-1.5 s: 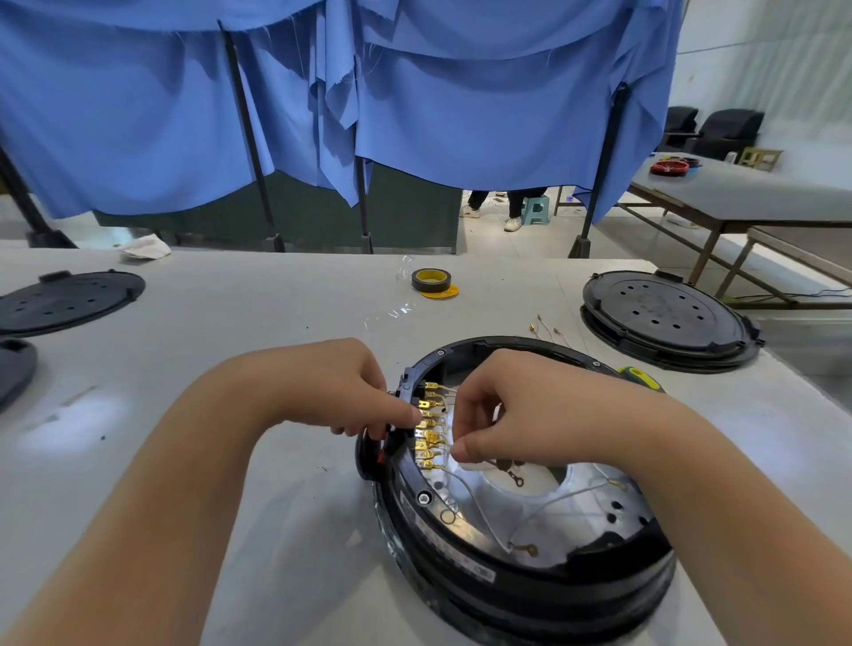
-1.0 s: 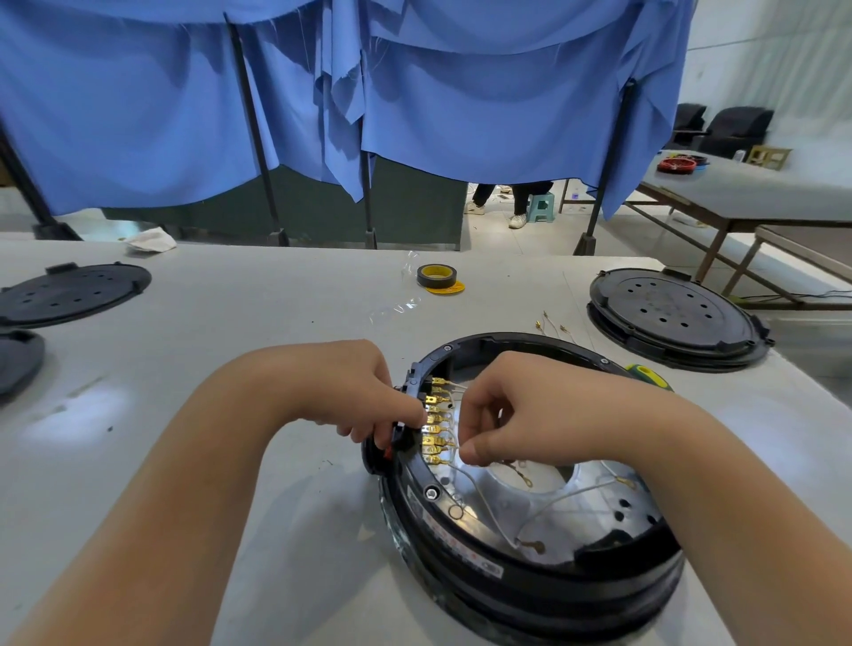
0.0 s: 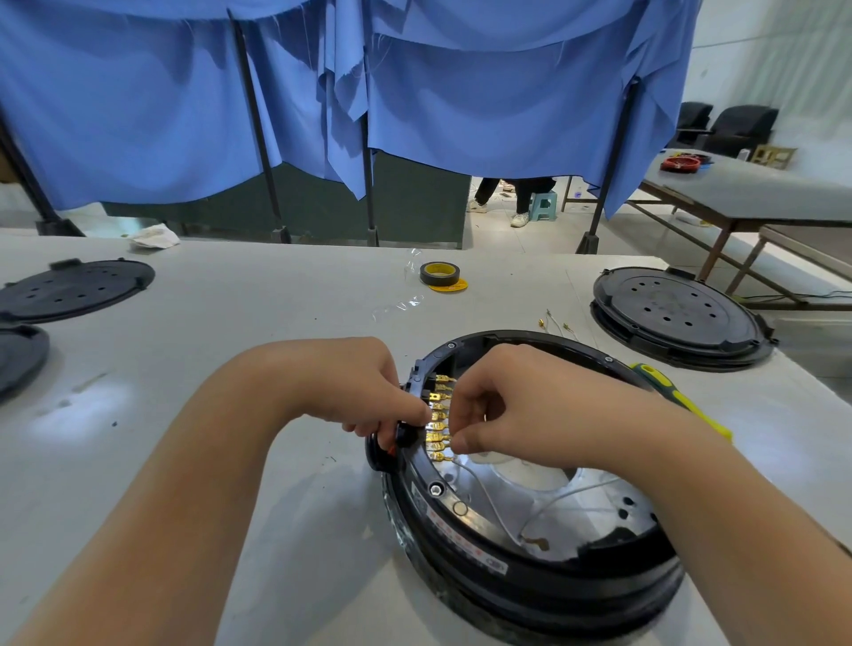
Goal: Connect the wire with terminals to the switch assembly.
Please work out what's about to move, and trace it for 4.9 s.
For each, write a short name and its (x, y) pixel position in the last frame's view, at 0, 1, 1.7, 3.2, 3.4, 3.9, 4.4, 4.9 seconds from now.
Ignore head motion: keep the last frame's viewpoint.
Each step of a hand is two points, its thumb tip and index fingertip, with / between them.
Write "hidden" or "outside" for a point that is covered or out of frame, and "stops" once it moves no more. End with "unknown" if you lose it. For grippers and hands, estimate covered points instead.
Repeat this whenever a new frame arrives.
round black appliance housing: (531, 480) (534, 478) (546, 475) (547, 473) (545, 471) (538, 471) stops
white wire with brass terminals: (549, 329) hidden (549, 329) (546, 305) (538, 291) (521, 342) (518, 351) (492, 393)
left hand: (433, 406)/(386, 446) (436, 402)/(380, 440) (444, 329)/(429, 337) (447, 331)/(434, 351) (458, 321)/(454, 332) (486, 327)/(486, 331) (476, 335)/(465, 334) (427, 341)/(422, 344)
right hand: (442, 445)/(449, 446) (445, 411)/(457, 413) (545, 329)/(561, 328) (534, 290)/(538, 293) (504, 277)/(513, 278) (481, 321)/(491, 320) (481, 327)/(491, 328) (451, 407)/(454, 399)

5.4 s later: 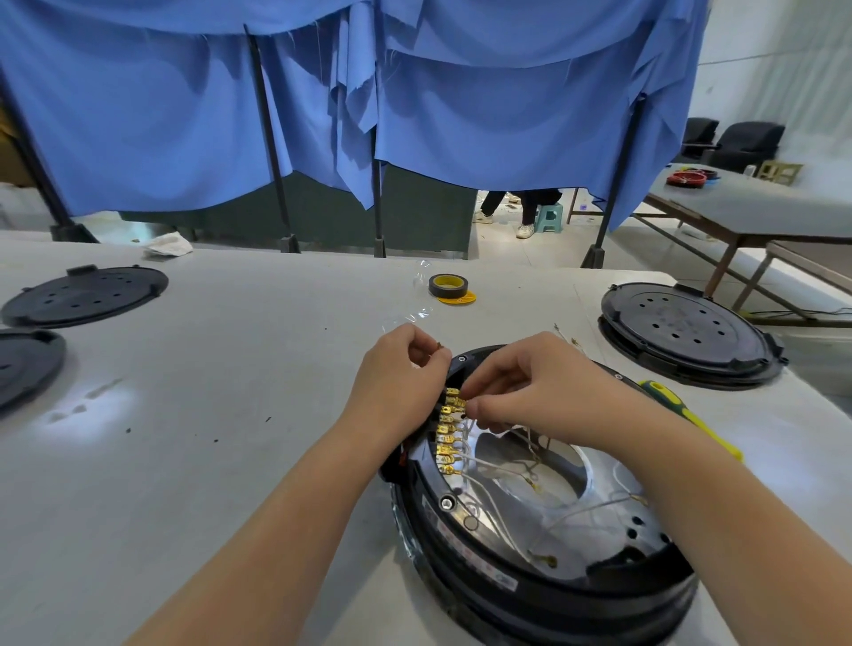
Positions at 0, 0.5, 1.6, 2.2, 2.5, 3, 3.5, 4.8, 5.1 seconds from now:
white wire with brass terminals: (503, 424) (505, 428) (498, 429) (492, 426) (489, 426) stops
right hand: (470, 410)/(458, 402) (467, 417)/(456, 409) (459, 410)/(446, 410) (455, 403)/(437, 407) (450, 410)/(443, 410) (444, 416)/(441, 412) (443, 415)/(438, 410) stops

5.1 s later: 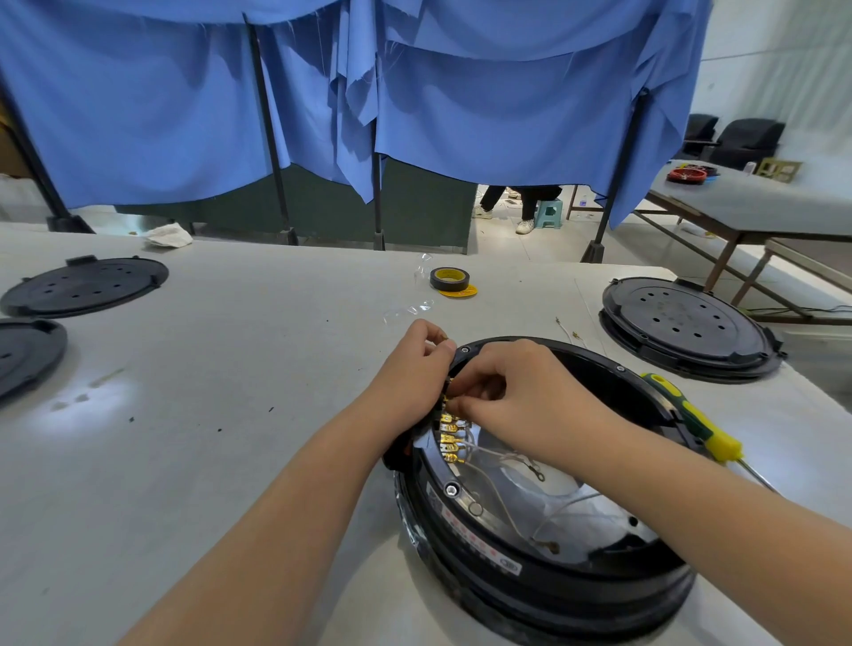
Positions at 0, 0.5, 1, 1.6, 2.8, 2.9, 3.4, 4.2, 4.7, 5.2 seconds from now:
white wire with brass terminals: (487, 413) (486, 413) (500, 403) (504, 387) (497, 413) (496, 415) stops
left hand: (449, 338)/(452, 345) (449, 339)/(451, 345) (454, 340)/(453, 346) (474, 358)/(474, 362) (448, 394)/(401, 433) (446, 397)/(404, 434) stops
right hand: (446, 402)/(437, 402) (448, 401)/(436, 400) (471, 376)/(460, 374) (476, 358)/(460, 346) (456, 396)/(456, 399) (455, 403)/(457, 407) (460, 413)/(462, 421) (463, 418)/(461, 427) (459, 418)/(462, 426) (456, 418)/(459, 426)

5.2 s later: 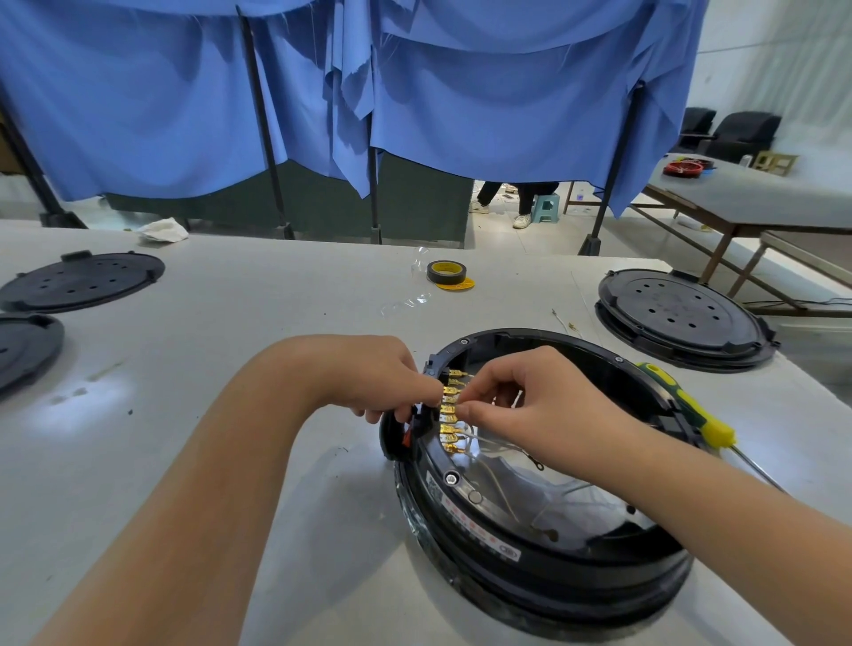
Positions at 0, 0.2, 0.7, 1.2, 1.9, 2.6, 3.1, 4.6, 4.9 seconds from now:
round black appliance housing: (543, 474) (542, 474) (543, 474) (551, 473) (494, 444) (481, 441) (481, 441) (484, 447) (477, 447)
white wire with brass terminals: (490, 406) (488, 406) (489, 406) (512, 377) (512, 377) (512, 377) (512, 377) (512, 377) hidden
white wire with brass terminals: (576, 330) (576, 330) (576, 330) (576, 330) (576, 330) (576, 330) (588, 343) (503, 364) (517, 387)
left hand: (443, 389)/(404, 417) (441, 390)/(403, 415) (443, 389)/(405, 419) (441, 388)/(404, 421) (424, 358)/(372, 338) (499, 386)/(477, 332) (497, 391)/(473, 348) (508, 341)/(524, 331) (537, 380)/(561, 374)
right hand: (454, 406)/(456, 414) (453, 408)/(455, 414) (451, 407)/(453, 412) (563, 347)/(552, 341) (590, 358)/(582, 358) (615, 335)/(609, 340) (617, 351)/(615, 359) (571, 340)/(562, 318) (567, 354)/(550, 328)

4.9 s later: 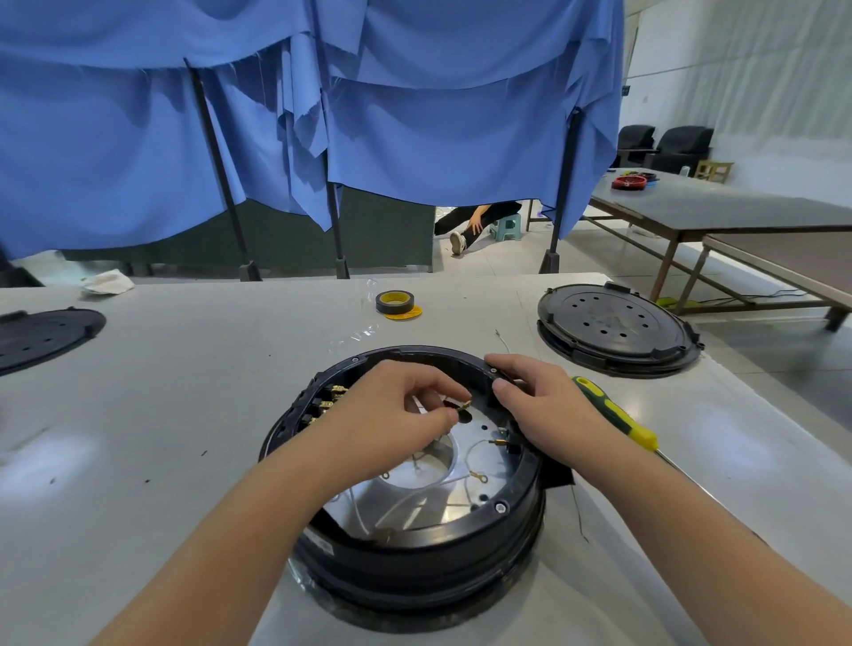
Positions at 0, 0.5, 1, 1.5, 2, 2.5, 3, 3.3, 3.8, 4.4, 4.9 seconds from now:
white wire with brass terminals: (439, 416) (475, 432) (468, 437) (468, 438) (470, 435) stops
left hand: (456, 407)/(478, 399) (484, 422)/(513, 429) (478, 424)/(503, 430) (480, 426)/(508, 431) (484, 424)/(509, 433) (493, 424)/(504, 436) (497, 425)/(510, 433) stops

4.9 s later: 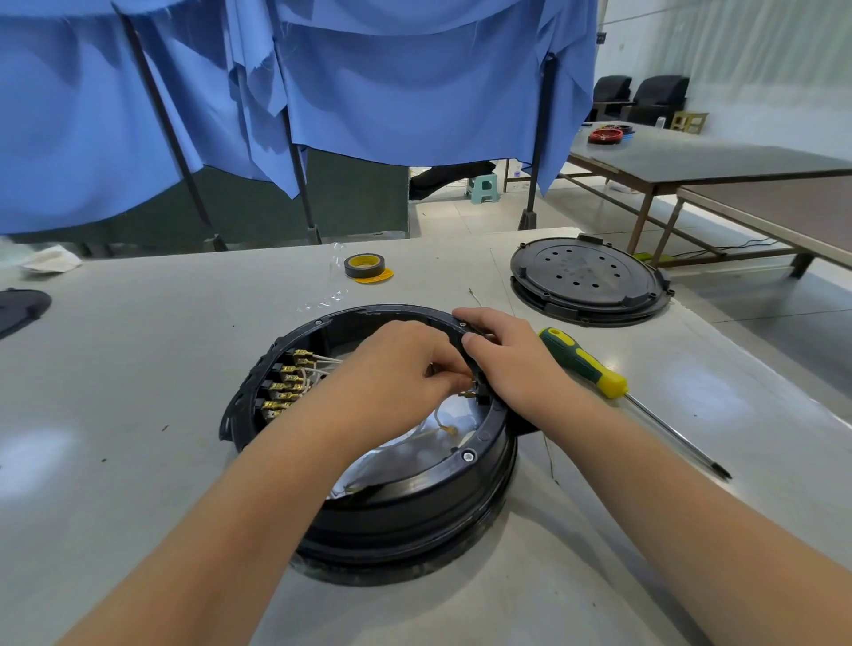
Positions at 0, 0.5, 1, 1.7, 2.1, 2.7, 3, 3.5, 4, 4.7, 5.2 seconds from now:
white wire with brass terminals: (477, 298) (477, 298) (477, 298) (481, 313) (459, 258) (422, 315) (405, 330) (427, 343) (439, 385) stops
left hand: (471, 374)/(482, 381) (468, 377)/(481, 378) (473, 370)/(471, 382) (475, 381)/(483, 388) (463, 325)/(464, 335) (404, 269)/(411, 257) (420, 278)/(424, 262) (455, 325)/(470, 314) (456, 366)/(479, 368) (449, 368)/(476, 373) (448, 370)/(478, 375)
right hand: (467, 332)/(450, 306) (468, 332)/(450, 307) (464, 333)/(448, 313) (495, 323)/(508, 323) (474, 280)/(478, 290) (430, 350)/(434, 362) (451, 300)/(446, 310) (455, 306)/(453, 310) (484, 332)/(464, 331) stops

